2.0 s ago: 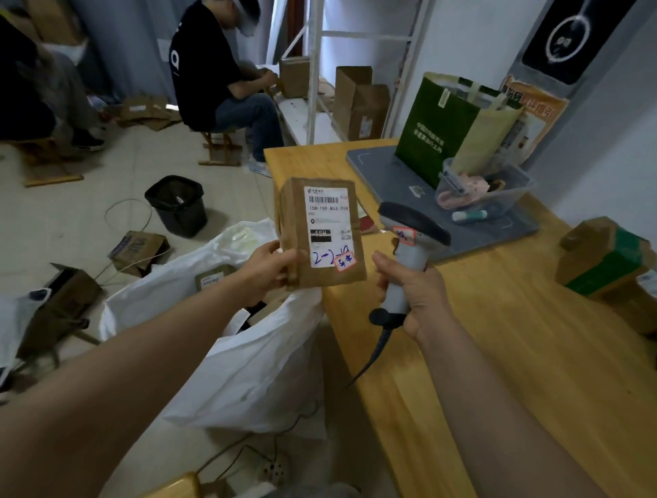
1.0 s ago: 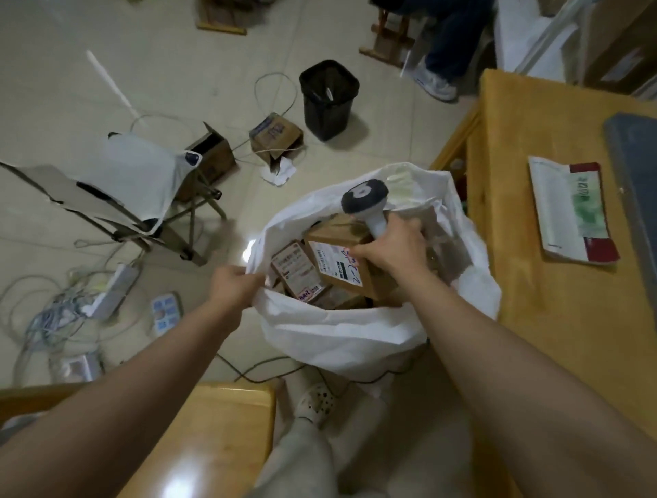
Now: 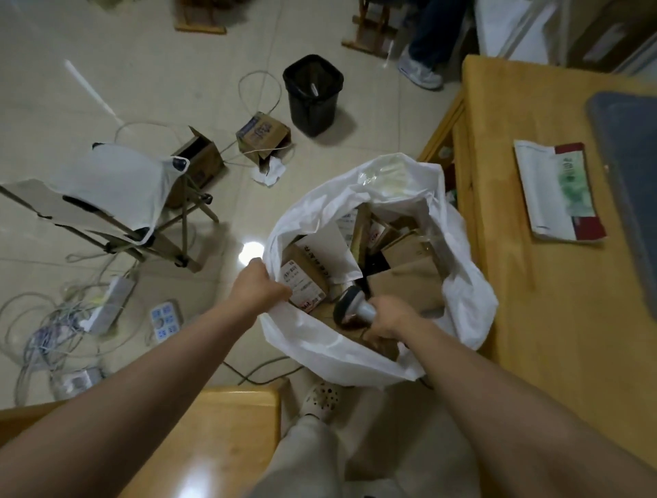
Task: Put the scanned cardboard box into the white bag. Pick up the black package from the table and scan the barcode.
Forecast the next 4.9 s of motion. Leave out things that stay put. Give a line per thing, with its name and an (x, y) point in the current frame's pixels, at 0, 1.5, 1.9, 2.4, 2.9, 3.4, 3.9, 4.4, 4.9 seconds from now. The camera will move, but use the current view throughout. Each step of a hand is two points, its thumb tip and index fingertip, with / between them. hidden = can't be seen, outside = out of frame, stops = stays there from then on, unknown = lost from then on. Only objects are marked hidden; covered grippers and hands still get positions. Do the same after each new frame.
gray handheld barcode scanner: (358, 308) outside outside outside outside outside outside outside outside
large white woven bag: (375, 277) hidden hidden hidden hidden hidden hidden (429, 361) (429, 361)
left hand: (294, 294)/(275, 272) outside outside outside outside outside outside outside outside
right hand: (364, 335)/(367, 311) outside outside outside outside outside outside outside outside

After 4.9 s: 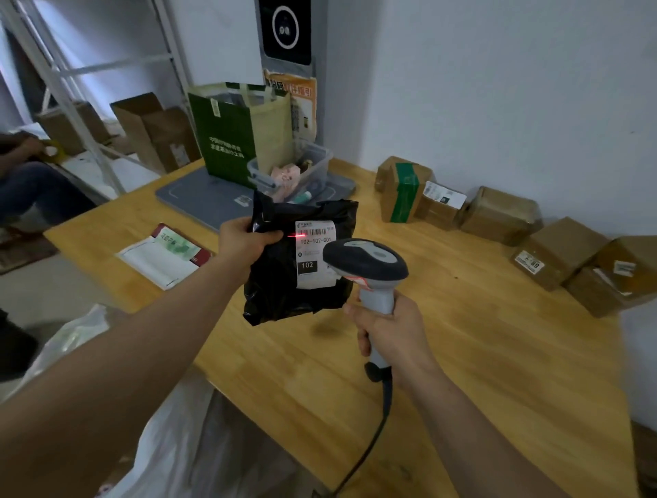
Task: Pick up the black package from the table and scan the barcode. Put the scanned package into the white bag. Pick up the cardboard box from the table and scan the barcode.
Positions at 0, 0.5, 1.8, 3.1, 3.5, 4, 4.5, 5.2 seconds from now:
gray handheld barcode scanner: (376, 296) (287, 297) (485, 261) (467, 282) (449, 291) (436, 292) (417, 289) (248, 297)
black plastic mailer package: (300, 258) (179, 264) hidden hidden hidden hidden hidden (106, 443)
cardboard box with green tape: (403, 191) (403, 191) (403, 191) (387, 246) (361, 242) (339, 239) (325, 234) (74, 268)
left hand: (284, 235)/(275, 222) (151, 241)/(139, 237) (412, 242)/(388, 221) (381, 258)/(373, 259) (362, 278)/(349, 263) (339, 282)/(327, 263) (322, 278)/(305, 259) (94, 305)/(74, 317)
right hand: (344, 305)/(355, 300) (255, 313)/(271, 307) (456, 255)/(461, 261) (441, 278)/(444, 287) (422, 273)/(429, 282) (406, 265)/(412, 280) (387, 261)/(390, 277) (216, 288)/(220, 301)

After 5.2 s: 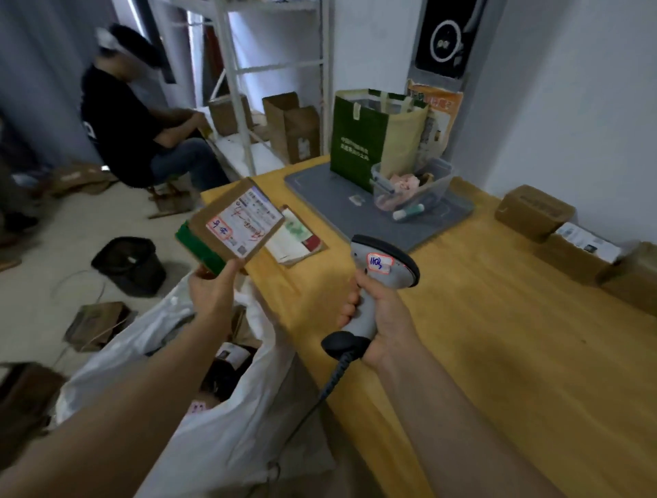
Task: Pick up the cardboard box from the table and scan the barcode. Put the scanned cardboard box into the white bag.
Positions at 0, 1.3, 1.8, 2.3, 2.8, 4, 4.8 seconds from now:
gray handheld barcode scanner: (374, 290) (614, 306) (652, 307) (652, 333) (574, 376) (435, 311) (380, 298)
cardboard box with green tape: (231, 226) hidden hidden hidden hidden (212, 312) (212, 312)
small cardboard box with 15H label: (581, 252) (581, 252) (583, 248) (568, 281) (508, 347) (359, 262) (324, 261)
left hand: (243, 259)/(223, 264) (526, 271)/(505, 244) (589, 269)/(599, 234) (570, 301)/(617, 288) (512, 349)/(510, 306) (355, 283)/(345, 270) (318, 283)/(306, 270)
right hand: (347, 273)/(348, 285) (582, 287)/(587, 292) (618, 292)/(621, 294) (619, 321)/(622, 323) (549, 359)/(556, 369) (400, 315)/(409, 313) (347, 304)/(356, 303)

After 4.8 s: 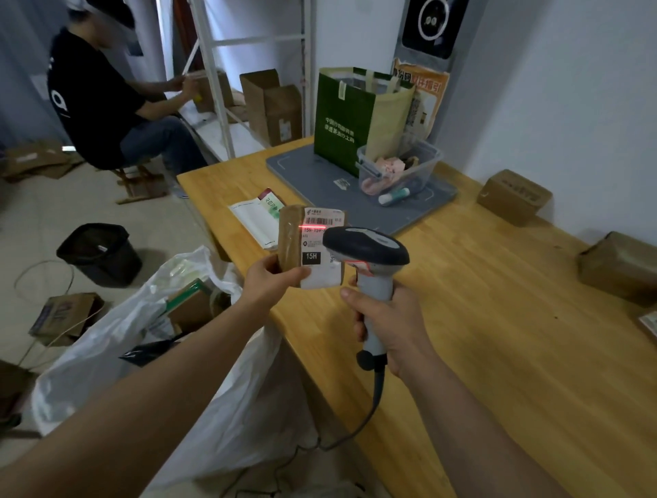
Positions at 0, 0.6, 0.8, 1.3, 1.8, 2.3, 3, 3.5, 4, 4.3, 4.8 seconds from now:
gray handheld barcode scanner: (374, 282) (307, 285) (315, 284) (477, 287) (632, 241) (566, 244) (611, 296) (619, 416) (560, 381) (550, 393) (528, 379)
small cardboard box with 15H label: (311, 246) (174, 319) (218, 312) stops
cardboard box with printed Chinese characters: (513, 197) (513, 197) (513, 197) (513, 197) (513, 197) (514, 193) (519, 249) (511, 358) (484, 353) (448, 338) (413, 305)
left hand: (308, 268)/(294, 256) (162, 311)/(141, 328) (197, 312)/(195, 319) (407, 249)/(391, 225) (535, 229)/(523, 207) (545, 214)/(530, 185) (537, 274)/(536, 248) (529, 416)/(527, 367) (508, 353)/(470, 356) (487, 349)/(438, 313) (417, 333)/(403, 319)
right hand: (340, 289)/(349, 288) (278, 295)/(286, 296) (288, 295)/(295, 294) (449, 280)/(451, 287) (612, 227)/(615, 233) (549, 234)/(548, 240) (585, 285)/(586, 292) (593, 396)/(589, 404) (538, 368)/(534, 369) (526, 376)/(526, 379) (502, 360)/(499, 373)

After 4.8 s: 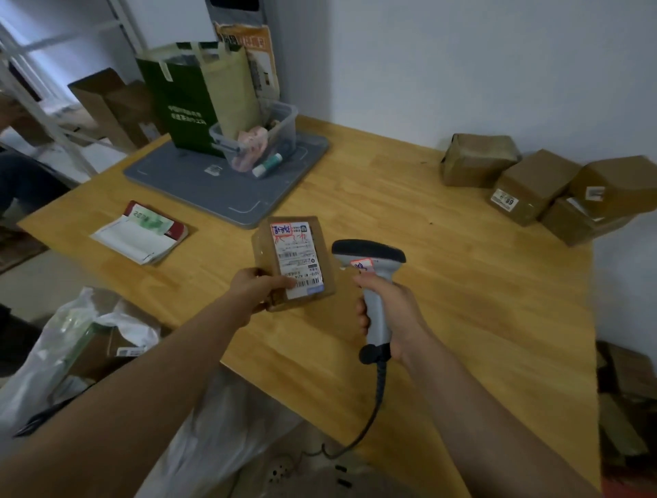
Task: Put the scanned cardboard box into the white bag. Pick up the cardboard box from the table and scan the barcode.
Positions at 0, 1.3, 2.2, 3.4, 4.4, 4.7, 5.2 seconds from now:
gray handheld barcode scanner: (375, 285) (312, 296) (207, 301) (98, 337) (518, 173) (505, 188) (495, 196)
cardboard box with printed Chinese characters: (294, 261) (234, 239) (7, 273) (39, 425) hidden hidden hidden
taped cardboard box with 032 label: (478, 160) (478, 160) (478, 160) (478, 160) (478, 160) (480, 159) (466, 176)
left hand: (295, 285)/(283, 278) (229, 259)/(212, 253) (10, 297)/outside (47, 420)/(28, 422) (451, 186)/(443, 167) (470, 169)/(472, 132) (463, 178)/(461, 146)
right hand: (349, 279)/(354, 290) (288, 320)/(294, 314) (181, 327)/(185, 322) (79, 361)/(87, 359) (504, 162)/(502, 169) (489, 179)/(488, 184) (479, 190)/(479, 194)

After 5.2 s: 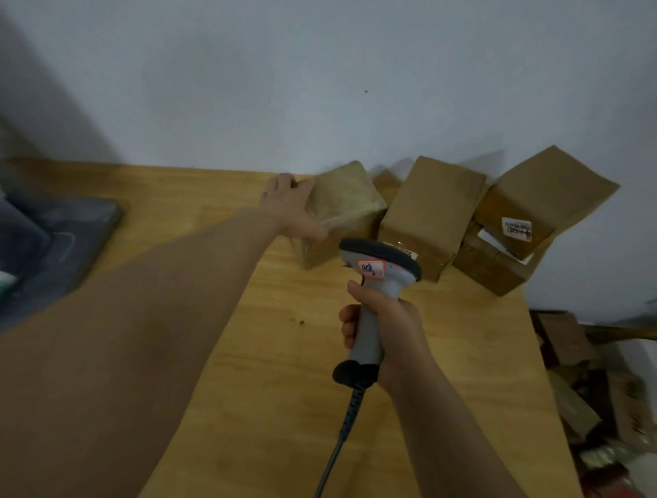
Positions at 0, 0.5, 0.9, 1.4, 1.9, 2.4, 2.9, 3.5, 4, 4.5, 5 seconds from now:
gray handheld barcode scanner: (375, 294) outside outside outside outside hidden hidden hidden hidden hidden hidden
taped cardboard box with 032 label: (337, 212) (266, 381) (221, 380) (161, 389) (54, 398) (50, 392) (40, 394) (14, 405) outside outside outside
left hand: (327, 233)/(312, 175) outside/(205, 392) outside/(132, 442) outside outside outside outside outside unknown
right hand: (345, 288)/(348, 295) outside outside outside outside unknown

